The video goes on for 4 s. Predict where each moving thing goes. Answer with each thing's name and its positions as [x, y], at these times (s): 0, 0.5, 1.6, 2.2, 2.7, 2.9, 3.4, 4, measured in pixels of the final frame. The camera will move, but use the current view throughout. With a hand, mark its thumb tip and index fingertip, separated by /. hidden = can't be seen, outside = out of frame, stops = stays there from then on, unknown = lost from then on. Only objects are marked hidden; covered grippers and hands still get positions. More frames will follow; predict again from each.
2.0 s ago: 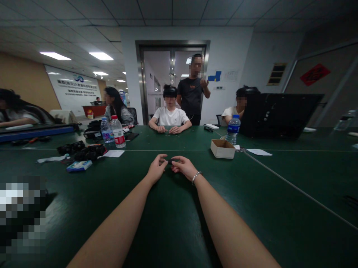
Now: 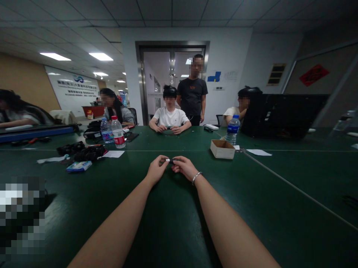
left hand: [168, 162]/[168, 160] [166, 157]/[167, 167] [169, 160]/[169, 168] [169, 161]/[169, 169] [169, 160]/[168, 166] [168, 160]/[169, 168] [168, 162]/[168, 162] [169, 161]/[168, 165]

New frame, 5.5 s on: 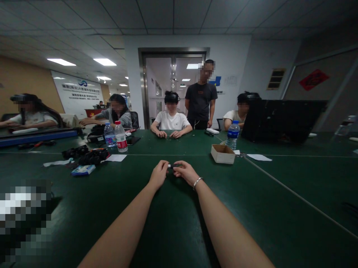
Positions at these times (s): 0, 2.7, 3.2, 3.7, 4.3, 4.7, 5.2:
small black USB stick with silver tip: [172, 166] [185, 167] [183, 167] [183, 168] [181, 169] [181, 171] [178, 167]
right hand: [173, 168]/[174, 165] [183, 169]/[182, 170] [181, 169]/[180, 169] [181, 169]/[180, 169] [178, 172]/[174, 172] [177, 176]/[177, 174] [176, 172]/[177, 165]

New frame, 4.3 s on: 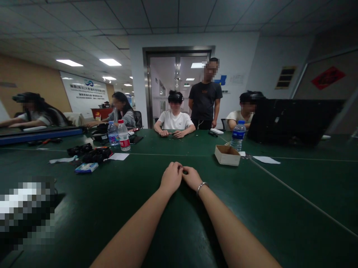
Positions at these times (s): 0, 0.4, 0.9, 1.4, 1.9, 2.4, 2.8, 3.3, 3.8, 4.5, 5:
left hand: [181, 167]/[182, 167] [181, 169]/[181, 168] [176, 165]/[175, 164] [178, 166]/[178, 166] [176, 165]/[175, 167] [176, 164]/[175, 171] [176, 163]/[175, 172] [177, 164]/[176, 170] [180, 167]/[178, 164] [173, 161]/[174, 167] [179, 167]/[176, 164]
right hand: [180, 173]/[176, 173] [179, 176]/[179, 174] [178, 172]/[180, 166] [181, 166]/[182, 166] [179, 171]/[181, 166] [178, 172]/[181, 166] [180, 171]/[181, 165] [180, 170]/[181, 165] [181, 165]/[182, 166] stops

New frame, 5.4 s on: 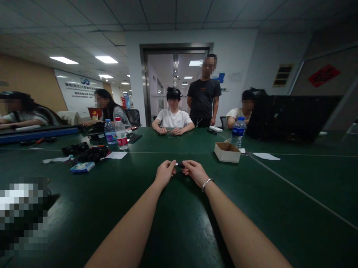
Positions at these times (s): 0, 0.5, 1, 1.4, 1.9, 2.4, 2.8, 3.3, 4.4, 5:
left hand: [176, 161]/[175, 166] [176, 164]/[176, 164] stops

